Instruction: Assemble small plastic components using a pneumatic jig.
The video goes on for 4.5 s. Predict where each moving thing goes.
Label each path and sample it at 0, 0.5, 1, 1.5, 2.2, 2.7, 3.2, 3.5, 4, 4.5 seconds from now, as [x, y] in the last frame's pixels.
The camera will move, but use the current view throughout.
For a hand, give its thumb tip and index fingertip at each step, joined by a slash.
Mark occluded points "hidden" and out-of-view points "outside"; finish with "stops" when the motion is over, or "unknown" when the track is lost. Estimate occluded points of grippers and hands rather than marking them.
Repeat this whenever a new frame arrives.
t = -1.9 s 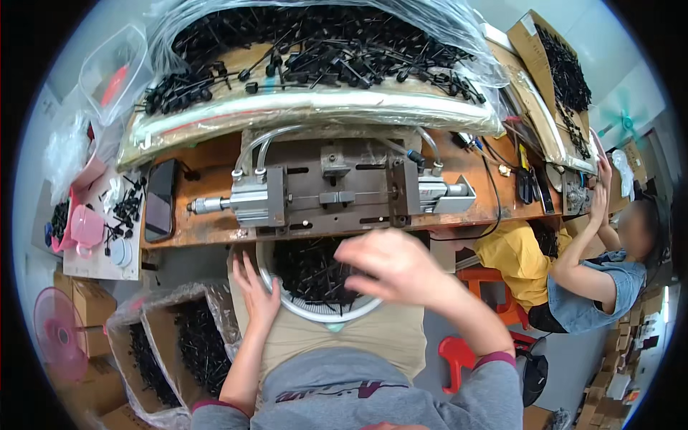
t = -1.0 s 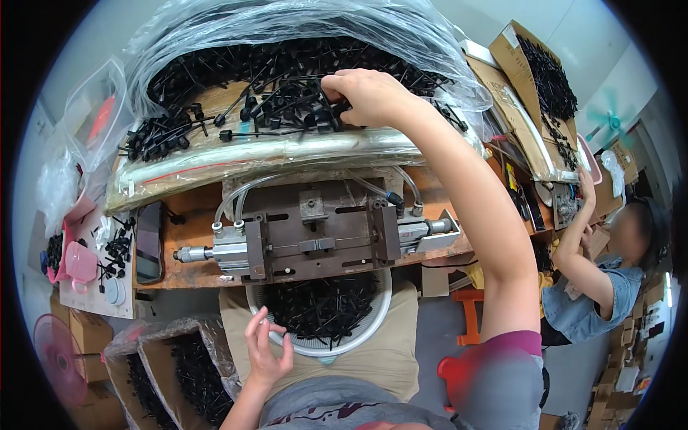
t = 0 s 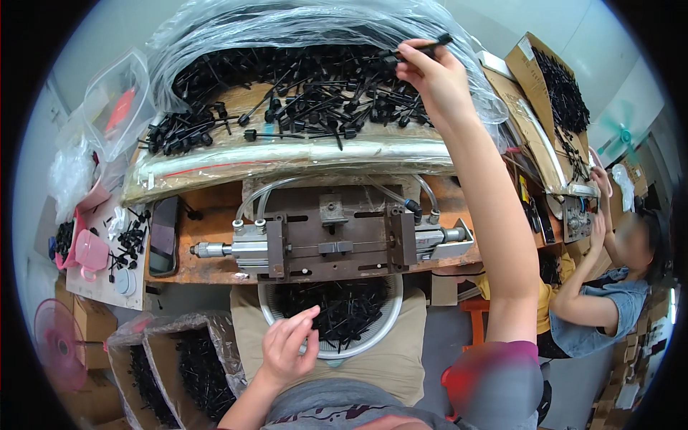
bunch of black plastic wands: [417, 48] [374, 265] [427, 239] [394, 266] [401, 275] [415, 282] [374, 288] [361, 274] [399, 264] [392, 262]
black plastic wand: hidden hidden [351, 299] [305, 288] [334, 273] [333, 250] [334, 258] hidden hidden hidden
black plastic wand: hidden hidden hidden hidden hidden hidden hidden [362, 302] [337, 254] [336, 251]
left hand: [309, 331]/[307, 315] [345, 315]/[352, 287] [353, 330]/[351, 312] [329, 303]/[317, 280] [339, 314]/[334, 291] [342, 290]/[336, 278] [372, 343]/[369, 307] [357, 325]/[354, 301] [332, 299]/[337, 281] [337, 294]/[336, 275]
right hand: [404, 46]/[403, 44] [352, 276]/[352, 263] [416, 240]/[417, 230] [374, 271]/[375, 259] [386, 279]/[381, 268] [403, 277]/[402, 268] [370, 289]/[366, 270] [369, 277]/[361, 264] [397, 267]/[396, 255] [401, 274]/[393, 253]

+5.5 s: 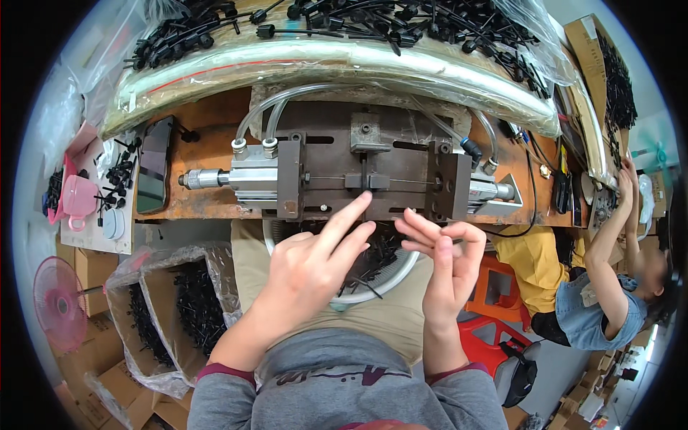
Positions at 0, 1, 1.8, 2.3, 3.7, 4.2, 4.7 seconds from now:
black plastic wand: [364, 189] [367, 207] hidden hidden hidden hidden hidden
black plastic wand: hidden [365, 284] [375, 242] [363, 188] hidden hidden hidden
black plastic wand: hidden hidden hidden [408, 37] [370, 197] [368, 187] [366, 194]
black plastic wand: hidden hidden hidden hidden [439, 174] [458, 205] [394, 233]
left hand: [354, 247]/[361, 224] [370, 244]/[357, 261] [368, 252]/[376, 231] [360, 247]/[363, 225] [367, 248]/[370, 223] [369, 235]/[368, 211] [379, 261]/[395, 229]
right hand: [447, 236]/[446, 219] [374, 293]/[387, 282] [401, 242]/[412, 234] [407, 42]/[409, 19] [449, 191]/[449, 164] [441, 244]/[467, 212] [380, 273]/[396, 255]

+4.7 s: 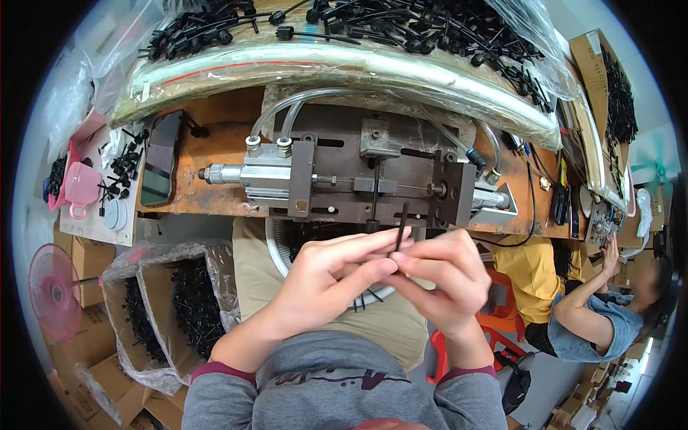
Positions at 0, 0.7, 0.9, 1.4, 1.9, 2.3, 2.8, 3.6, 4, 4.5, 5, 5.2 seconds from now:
black plastic wand: [400, 236] [343, 247] [332, 237] [380, 237] [376, 245] [378, 255] [380, 263] [386, 261] [386, 254] [379, 250] [374, 261] [391, 261]
left hand: [384, 263]/[400, 233] [348, 290]/[344, 250] [340, 284]/[333, 247] [356, 298]/[361, 272] [353, 301]/[358, 280] [352, 305]/[359, 284] [353, 309]/[359, 289] [358, 309]/[366, 289] [356, 304]/[365, 287] [352, 301]/[363, 283] [349, 310]/[362, 293] [351, 319]/[360, 307]
right hand: [385, 275]/[401, 257] [386, 41]/[389, 36] [419, 39]/[420, 25] [405, 193]/[389, 202] [395, 202]/[379, 212] [394, 218]/[381, 224] [399, 232]/[385, 239] [402, 235]/[387, 236] [399, 236]/[384, 236] [397, 243]/[372, 235] [393, 233]/[371, 233] [427, 214]/[404, 212]

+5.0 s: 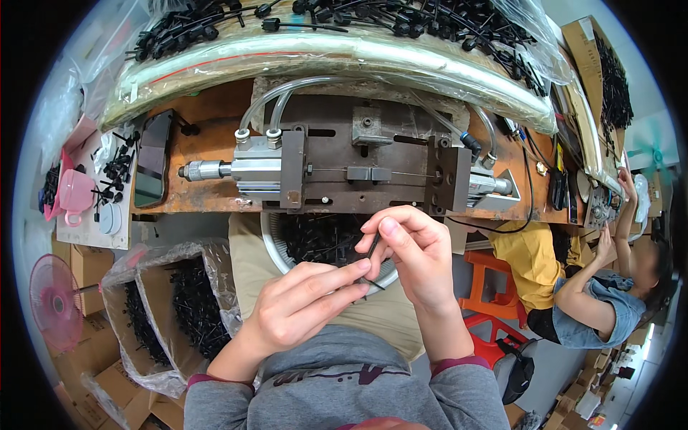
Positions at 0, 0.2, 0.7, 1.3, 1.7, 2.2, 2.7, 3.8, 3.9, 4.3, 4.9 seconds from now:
black plastic wand: [370, 252] [388, 251] hidden hidden hidden hidden hidden hidden hidden hidden hidden
bunch of black plastic wands: hidden hidden hidden hidden hidden hidden hidden hidden hidden [402, 187] [444, 234]
left hand: [347, 303]/[360, 286] [349, 312]/[358, 299] [292, 308]/[275, 304] [330, 280]/[303, 241] [336, 286]/[319, 246] [334, 290]/[332, 260] [291, 278]/[276, 247] [369, 309]/[374, 283] [373, 311]/[379, 284] [354, 277]/[317, 233] [363, 252]/[364, 226]
right hand: [388, 222]/[366, 223] [423, 200]/[399, 200] unknown

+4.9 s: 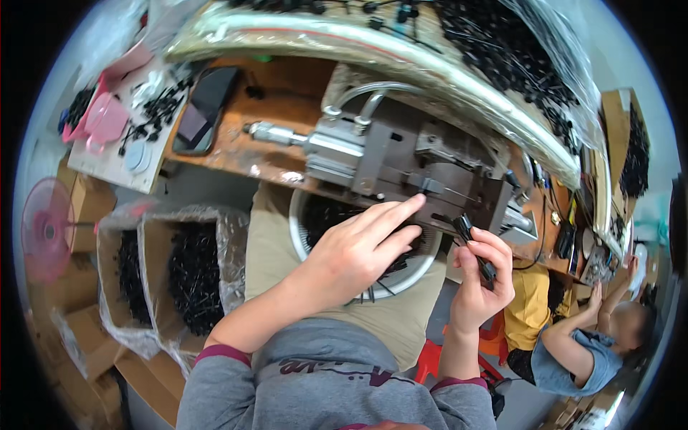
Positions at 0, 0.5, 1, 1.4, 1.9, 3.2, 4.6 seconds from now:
bunch of black plastic wands: [476, 252] [489, 262] [458, 246] [471, 235] [473, 259] hidden hidden
black plastic wand: hidden hidden hidden [431, 205] [420, 189] hidden hidden
bunch of black plastic wands: hidden hidden hidden hidden hidden [441, 26] [501, 193]
left hand: [403, 253]/[412, 229] [403, 233]/[412, 218] [422, 272]/[438, 236] [407, 253]/[426, 233] [401, 235]/[412, 219] [404, 233]/[412, 219] [402, 256]/[426, 237]
right hand: [458, 250]/[470, 243] [468, 254]/[483, 247] [447, 252]/[456, 235] [456, 238]/[468, 225] [459, 253]/[471, 245] [455, 47]/[459, 31] [493, 187]/[483, 173]

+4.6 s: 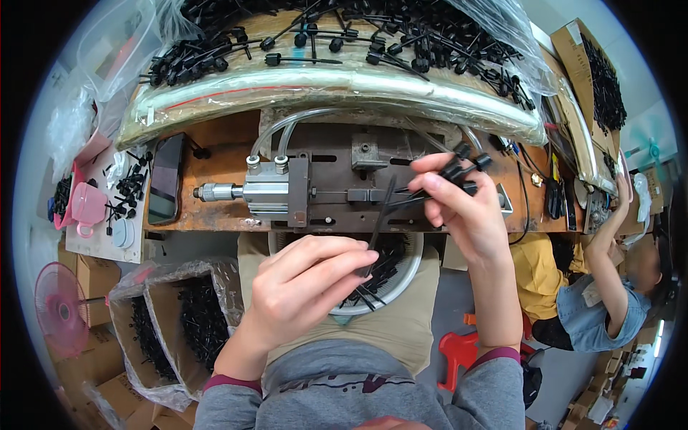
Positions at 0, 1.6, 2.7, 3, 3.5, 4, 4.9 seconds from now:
bunch of black plastic wands: [443, 181] [437, 261] [446, 255] [433, 259] [411, 226] [438, 240] [436, 241]
black plastic wand: hidden hidden hidden hidden [379, 222] [367, 199] hidden
left hand: [354, 273]/[366, 251] [365, 250]/[368, 230] [361, 253]/[367, 236] [360, 249]/[365, 230] [373, 279]/[379, 255] [366, 250]/[367, 229] [363, 256]/[372, 235]
right hand: [429, 178]/[419, 166] [412, 248]/[438, 246] [429, 244]/[441, 240] [418, 250]/[431, 241] [408, 239]/[415, 230] [425, 243]/[437, 232] [430, 267]/[441, 234]

